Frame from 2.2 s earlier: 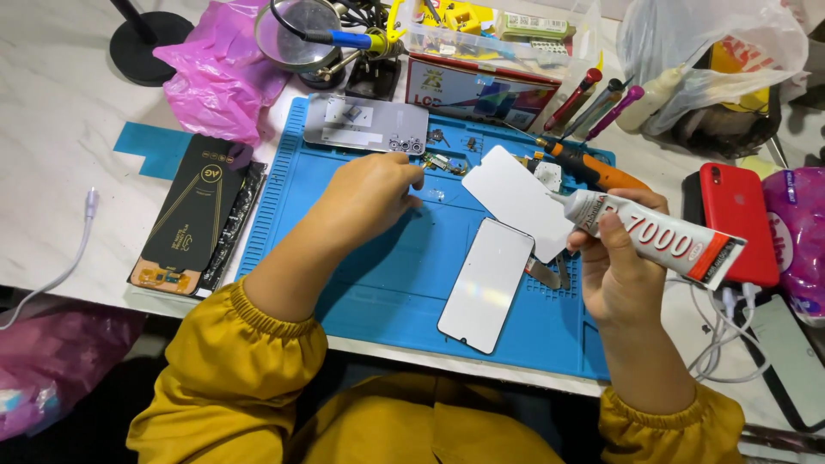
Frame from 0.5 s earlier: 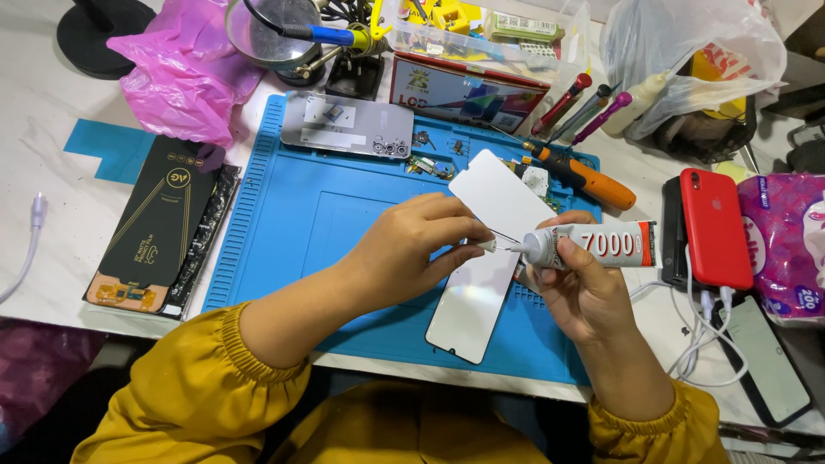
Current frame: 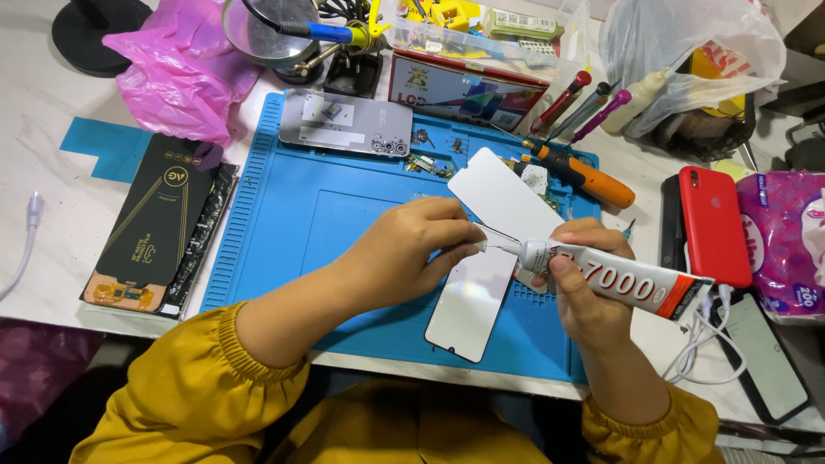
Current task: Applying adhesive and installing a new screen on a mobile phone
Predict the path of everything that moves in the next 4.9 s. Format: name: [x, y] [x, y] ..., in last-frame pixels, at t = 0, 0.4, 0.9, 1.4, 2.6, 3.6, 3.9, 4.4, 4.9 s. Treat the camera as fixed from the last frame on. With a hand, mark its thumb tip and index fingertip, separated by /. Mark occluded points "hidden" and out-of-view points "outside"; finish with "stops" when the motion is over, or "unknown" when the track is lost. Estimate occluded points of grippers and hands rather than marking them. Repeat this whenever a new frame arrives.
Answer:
B-7000 glue tube: [612, 277] [577, 283] [573, 270] [579, 276] [389, 197] [391, 204] stops
small white glue cap: [480, 245] [478, 259] [479, 255] [476, 252] hidden [309, 195] stops
black-edged phone screen with pull tab: [469, 304] [469, 304] [469, 304] [469, 304] [469, 304] [469, 304] [496, 288] [498, 283] [502, 291]
thin white backlight sheet: [503, 198] [503, 198] [503, 198] [503, 198] [554, 169] [530, 278] [623, 219] hidden hidden
silver metal screen backplate: hidden hidden hidden hidden [555, 170] [530, 278] [624, 221] [633, 200] [623, 204]
left hand: [478, 240]/[477, 244] [478, 258]/[476, 255] [476, 245]/[462, 257] [484, 253]/[472, 250] [356, 210]/[360, 169] [486, 301]/[492, 298] [503, 323]/[502, 229] [502, 372]/[531, 272] [477, 347]/[529, 276]
right hand: [557, 258]/[565, 241] [524, 267]/[530, 250] [524, 258]/[528, 244] [525, 262]/[528, 245] [604, 202]/[605, 202] [508, 353]/[504, 248] [548, 264]/[644, 217] [554, 249]/[653, 207] [556, 253]/[650, 207]

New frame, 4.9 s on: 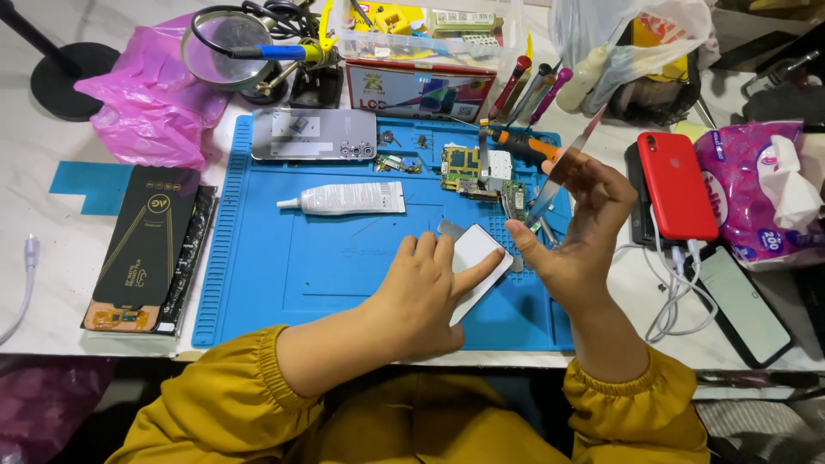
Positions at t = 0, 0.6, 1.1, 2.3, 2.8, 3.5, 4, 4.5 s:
black-edged phone screen with pull tab: [473, 267] [424, 278] [424, 278] hidden hidden hidden hidden hidden
silver metal screen backplate: [565, 168] [487, 195] [419, 274] [414, 272] [412, 270] [415, 272] [423, 272] [430, 271]
left hand: [462, 326]/[502, 251] [382, 240]/[411, 165] [389, 252]/[393, 225] [357, 228]/[375, 227] [359, 225]/[375, 220] [382, 299]/[394, 241] [378, 302]/[384, 247] [371, 303]/[379, 252]
right hand: [513, 222]/[588, 167] [475, 250]/[506, 185] [444, 309]/[428, 262] [437, 307]/[423, 265] [437, 305]/[423, 262] [434, 302]/[422, 253] [456, 306]/[439, 245] [484, 308]/[461, 244]

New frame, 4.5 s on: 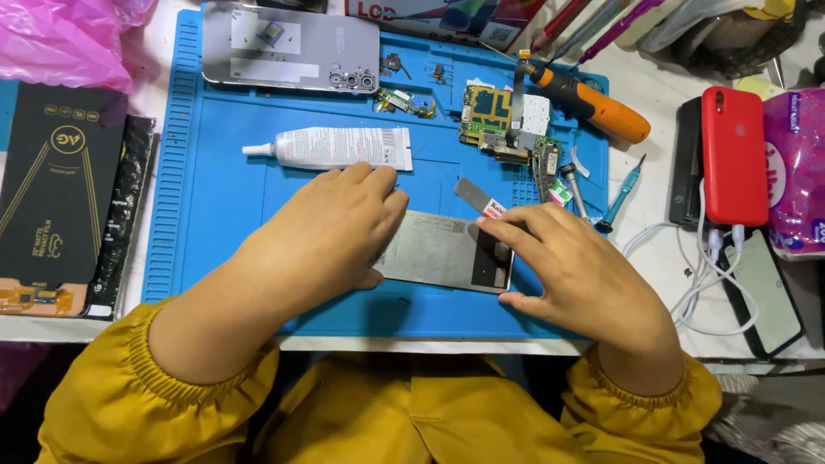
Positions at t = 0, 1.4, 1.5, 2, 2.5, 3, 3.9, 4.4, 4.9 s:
right hand: [500, 298]/[483, 223] [515, 265]/[506, 220] [515, 262]/[505, 228] [526, 248]/[507, 223] [524, 249]/[512, 234] [521, 260]/[509, 238] [521, 271]/[519, 252] [532, 242]/[514, 241] [528, 240]/[518, 228]

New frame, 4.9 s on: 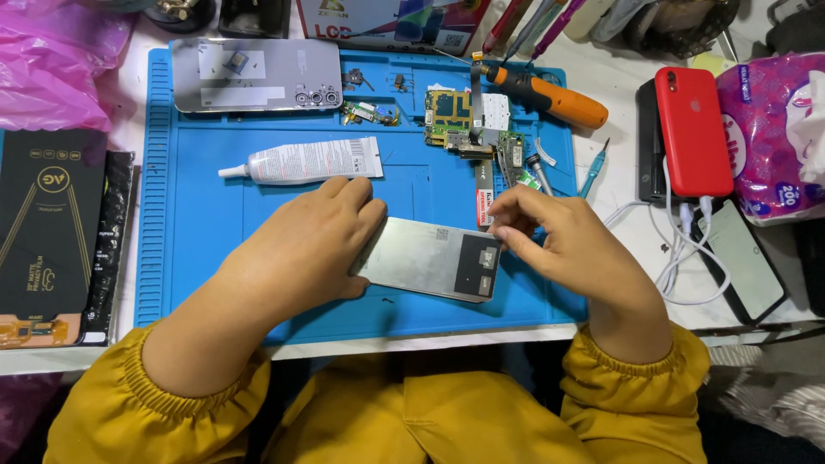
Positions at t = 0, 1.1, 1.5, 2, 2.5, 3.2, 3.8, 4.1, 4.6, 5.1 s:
thin white backlight sheet: hidden [420, 258] [420, 258] [421, 261] [424, 255] [437, 260] [440, 252] [426, 250] stops
silver metal screen backplate: [427, 259] [316, 87] [294, 133] [239, 158] stops
left hand: [353, 288]/[363, 234] [319, 134]/[341, 126] [271, 114]/[260, 52] [352, 282]/[371, 211] [382, 240]/[383, 216] [366, 229]/[375, 225] [361, 224]/[365, 222] [353, 226]/[353, 226] stops
right hand: [499, 231]/[489, 221] [491, 283]/[487, 236] [489, 304]/[475, 235] [490, 255]/[474, 217] [500, 234]/[518, 229] [508, 237]/[539, 226] [518, 223]/[553, 225] [488, 217]/[506, 219] [485, 218]/[496, 212] [483, 217]/[495, 206]

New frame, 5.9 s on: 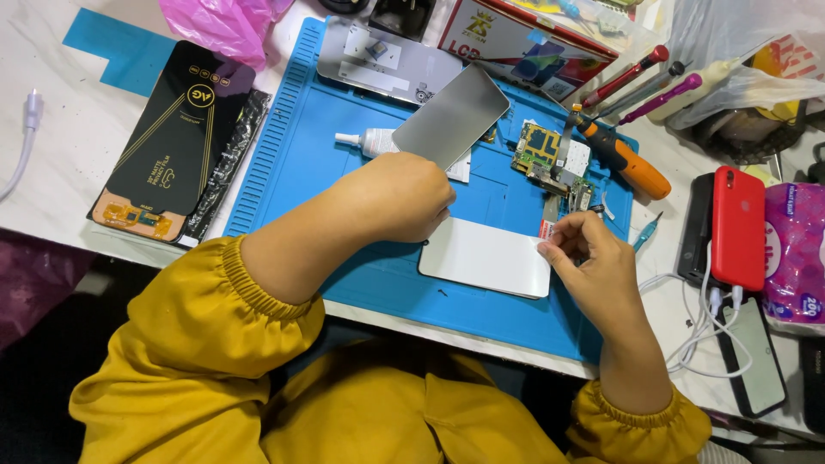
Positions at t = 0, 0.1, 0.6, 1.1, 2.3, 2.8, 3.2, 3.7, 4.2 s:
thin white backlight sheet: [485, 256] [485, 257] [484, 257] [483, 257] [509, 255] [508, 254] [508, 253] [478, 246] [478, 246]
left hand: [444, 209]/[428, 206] [445, 212]/[429, 206] [443, 212]/[424, 208] [442, 216]/[422, 205] [447, 278]/[481, 227] [447, 276]/[480, 229] [447, 276]/[481, 230] [472, 258]/[481, 216] [449, 161]/[471, 166]
right hand: [543, 243]/[557, 232] [542, 243]/[556, 233] [540, 243]/[555, 232] [543, 246]/[556, 232] [546, 242]/[541, 241] [545, 244]/[542, 240] [556, 241]/[555, 233] [593, 224]/[590, 212] [553, 250]/[547, 244]

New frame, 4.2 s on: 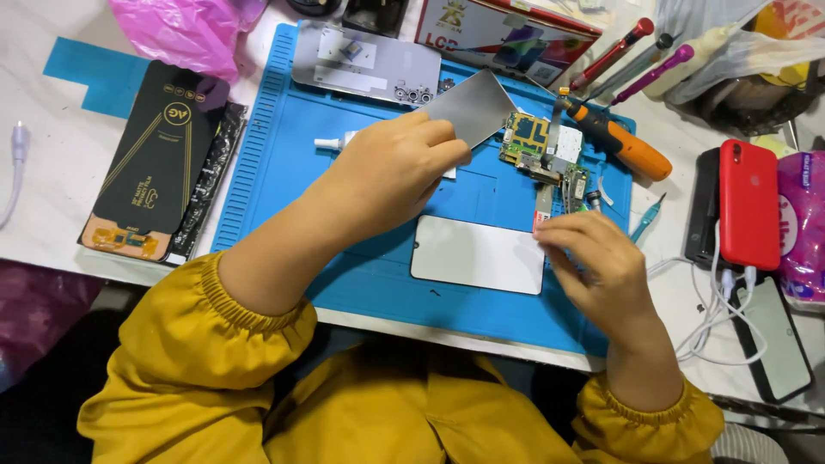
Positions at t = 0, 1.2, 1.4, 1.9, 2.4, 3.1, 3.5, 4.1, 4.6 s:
left hand: [427, 161]/[450, 164] [431, 211]/[426, 211] [416, 213]/[417, 213] [437, 223]/[420, 217] [433, 224]/[422, 218] [429, 216]/[426, 217] [423, 219]/[428, 217] [415, 214]/[420, 215] [417, 237]/[422, 218]
right hand: [543, 243]/[536, 238] [476, 278]/[463, 263] [481, 280]/[467, 265] [479, 280]/[464, 263] [441, 326]/[426, 263] [421, 331]/[425, 267] [425, 307]/[412, 257] [457, 290]/[445, 225] [460, 279]/[471, 223]

